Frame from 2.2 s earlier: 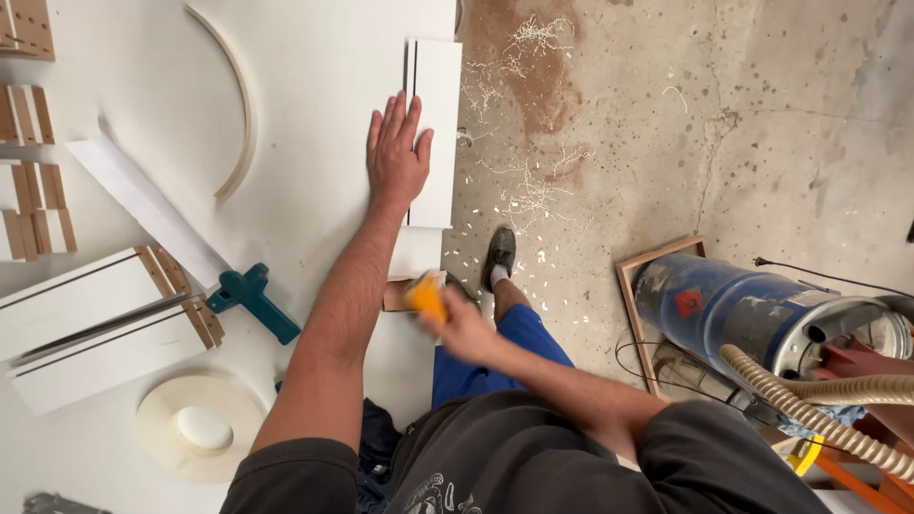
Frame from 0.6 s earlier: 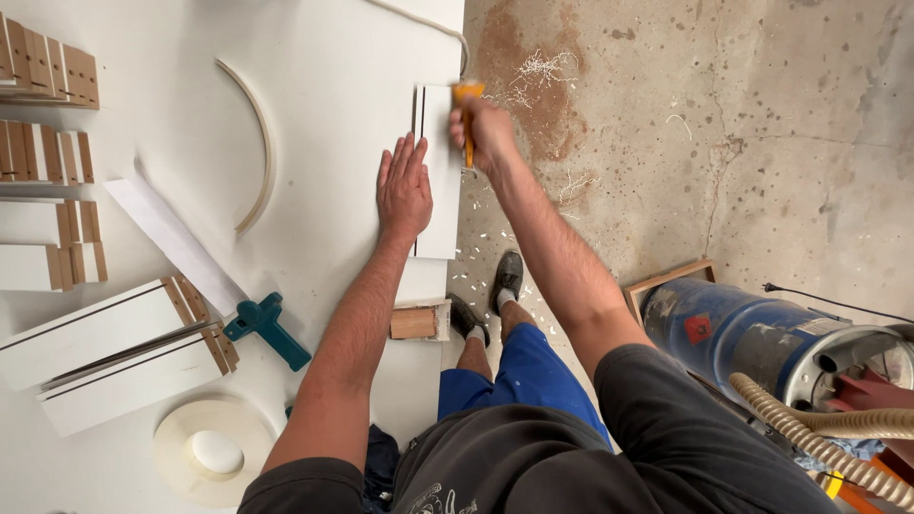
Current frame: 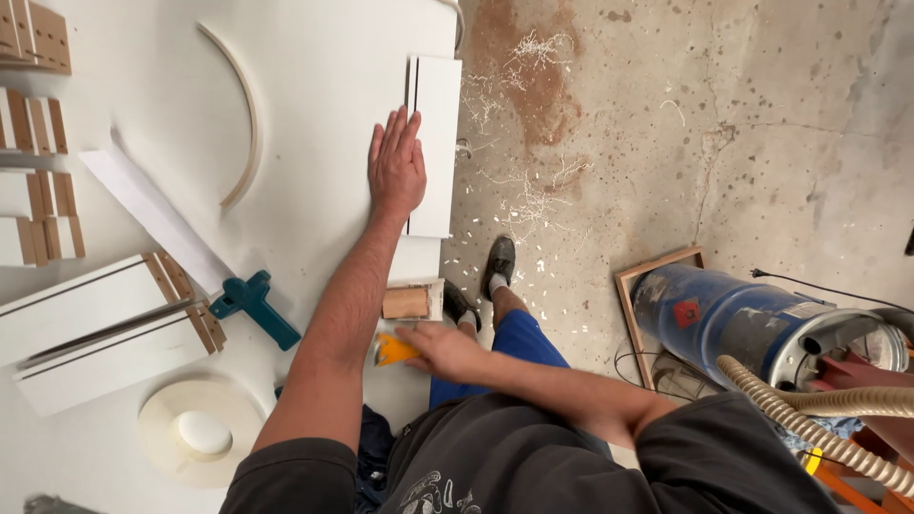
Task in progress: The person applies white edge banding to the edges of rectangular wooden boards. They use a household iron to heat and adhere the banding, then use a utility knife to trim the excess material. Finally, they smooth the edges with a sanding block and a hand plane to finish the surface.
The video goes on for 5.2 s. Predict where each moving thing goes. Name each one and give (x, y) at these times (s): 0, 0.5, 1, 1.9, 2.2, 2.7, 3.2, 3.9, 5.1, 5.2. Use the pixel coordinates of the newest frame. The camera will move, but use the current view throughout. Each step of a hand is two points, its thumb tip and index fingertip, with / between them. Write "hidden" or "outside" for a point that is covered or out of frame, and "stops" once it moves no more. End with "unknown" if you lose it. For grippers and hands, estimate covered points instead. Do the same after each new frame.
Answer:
wooden sanding block with sandpaper: (410, 301) (405, 301) (469, 258) (466, 193) (469, 82) (467, 101) (470, 63) (462, 212) (455, 64) (457, 72)
right hand: (406, 360)/(399, 330) (397, 327)/(387, 292) (452, 267)/(457, 244) (451, 203)/(452, 191) (457, 97)/(463, 83) (458, 116)/(460, 100) (455, 76)/(461, 65) (448, 228)/(450, 216) (444, 85)/(441, 77) (445, 85)/(440, 84)

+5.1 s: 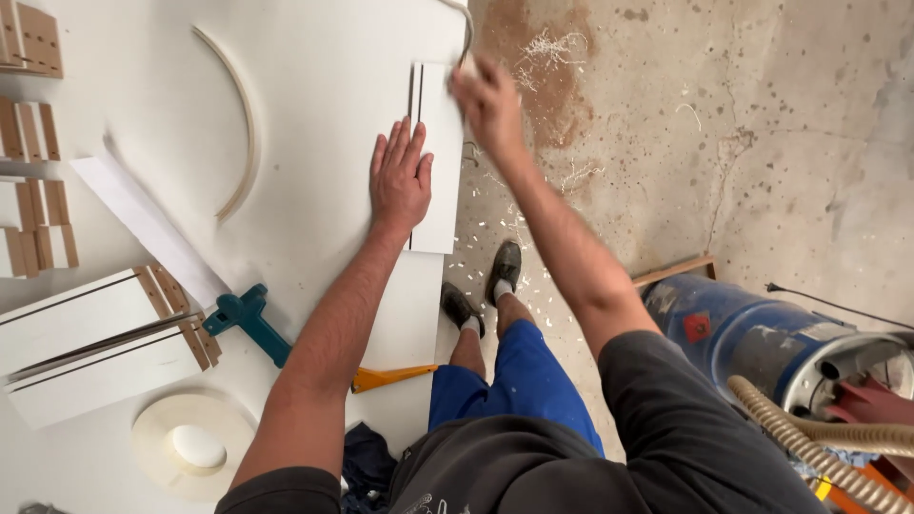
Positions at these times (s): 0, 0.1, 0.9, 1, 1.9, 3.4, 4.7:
wooden sanding block with sandpaper: (463, 74) (464, 84) (420, 303) (413, 302) (426, 306) stops
white grooved board: (437, 157) (437, 157) (437, 157) (439, 157) (562, 254) (570, 95) (70, 43)
left hand: (433, 152)/(424, 124) (430, 152)/(424, 125) (428, 151)/(424, 125) (428, 150)/(424, 123) (560, 299)/(523, 286) (563, 92)/(549, 130) (203, 82)/(192, 114)
right hand: (450, 98)/(447, 89) (451, 99)/(446, 97) (401, 324)/(395, 316) (387, 326)/(387, 312) (841, 144)/(759, 146) (579, 25)/outside (217, 66)/outside

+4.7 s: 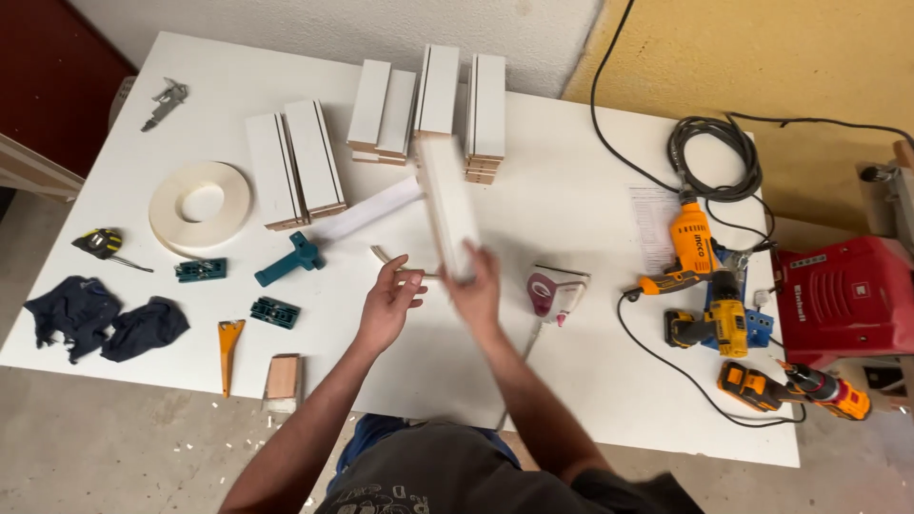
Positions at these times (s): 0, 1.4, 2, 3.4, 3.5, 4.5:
white grooved board: (271, 168) (238, 150) (402, 316) (344, 309) stops
white edge banding strip: (427, 272) (427, 272) (427, 272) (427, 272) (427, 272) (373, 318)
left hand: (417, 275)/(408, 261) (271, 183)/(243, 184) (390, 337)/(389, 325) (333, 351)/(299, 307) (287, 333)/(249, 306) (343, 324)/(343, 313)
right hand: (440, 269)/(466, 241) (420, 337)/(415, 334) (457, 306)/(438, 305) (320, 303)/(287, 317) (310, 303)/(276, 318) (402, 310)/(401, 311)

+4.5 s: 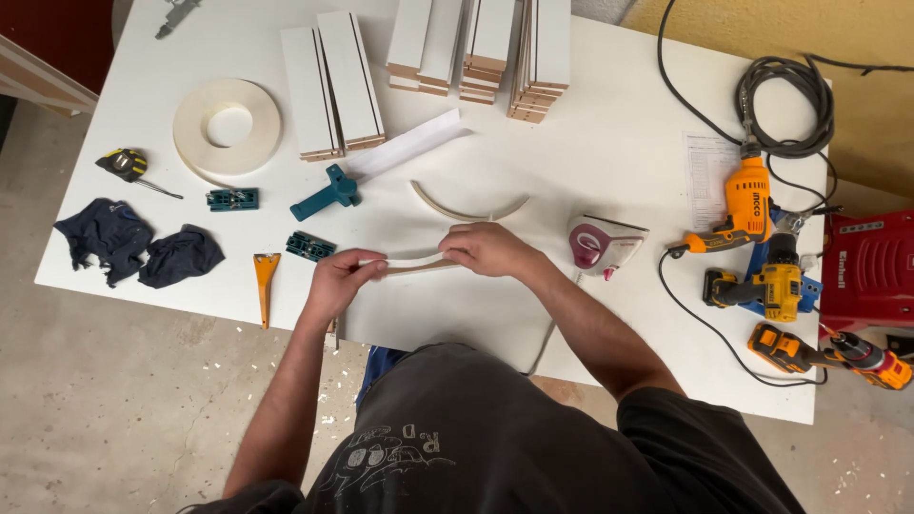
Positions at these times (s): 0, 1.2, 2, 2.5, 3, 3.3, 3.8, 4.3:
white grooved board: (417, 270) (459, 277) (455, 268) (454, 264) (449, 263) (446, 268) (455, 271) (466, 265)
white edge banding strip: (414, 260) (448, 263) (448, 258) (451, 258) (447, 259) (506, 256) (445, 260) (383, 264)
folded white paper sheet: (406, 146) (406, 146) (406, 146) (409, 143) (471, 177) (446, 253) (460, 261) (471, 259)
left hand: (385, 265)/(384, 253) (382, 270)/(379, 263) (382, 264)/(380, 258) (395, 193)/(396, 190) (422, 210)/(432, 206) (403, 255)/(408, 255) (426, 273)/(433, 265) (450, 265)/(457, 264)
right hand: (447, 253)/(445, 255) (515, 251)/(513, 247) stops

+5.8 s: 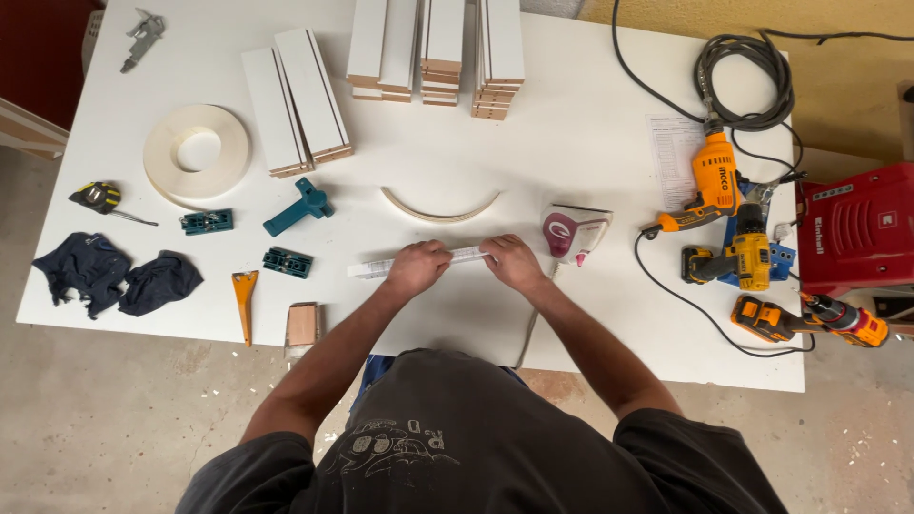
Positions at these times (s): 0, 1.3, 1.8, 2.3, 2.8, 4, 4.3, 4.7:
white grooved board: (436, 263) (440, 263) (439, 268) (407, 269) (385, 277) (426, 269) (412, 272) (390, 275)
folded white paper sheet: (436, 260) (438, 264) (381, 274) stops
white and purple clothes iron: (573, 233) (514, 259) (490, 254) (423, 261) (393, 266) (478, 256) (445, 259) (409, 265)
left hand: (447, 265)/(449, 260) (450, 258)/(450, 261) (399, 260)/(387, 242) (345, 263)/(353, 266) (351, 265)/(356, 265) (374, 264)/(355, 268) (368, 261)/(346, 270) (374, 279)/(368, 279)
right hand: (485, 255)/(482, 250) (500, 251)/(526, 247) (479, 250)/(505, 241) (407, 256)/(436, 242) (378, 259)/(406, 245) (465, 251)/(492, 240) (430, 257)/(458, 241) (394, 263)/(420, 245)

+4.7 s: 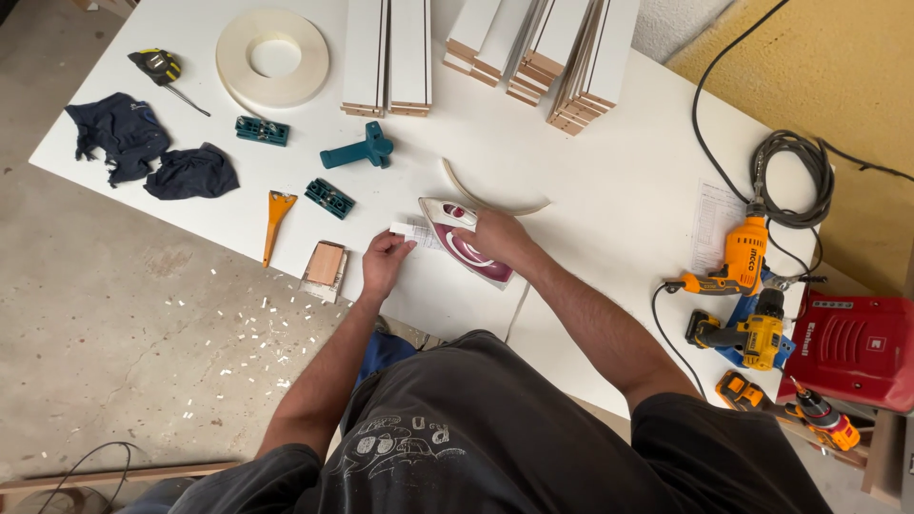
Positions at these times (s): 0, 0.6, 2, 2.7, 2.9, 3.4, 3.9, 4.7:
white grooved board: (428, 244) (407, 240) (403, 245) (401, 244) (400, 243) (398, 243) (438, 250) (468, 253)
white and purple clothes iron: (466, 240) (438, 235) (430, 236) (404, 231) (401, 230) (425, 235) (472, 244) (557, 261)
left hand: (413, 243)/(405, 241) (394, 237)/(392, 241) (389, 250)/(395, 234) (390, 252)/(396, 239) (389, 252)/(395, 238) (387, 246)/(387, 242) (420, 243)/(421, 246) (424, 233)/(424, 250)
right hand: (454, 234)/(479, 225) (424, 227)/(451, 220) (415, 227)/(443, 219) (388, 223)/(416, 215) (385, 222)/(414, 215) (411, 226)/(439, 221) (460, 235)/(483, 230) (553, 255)/(573, 250)

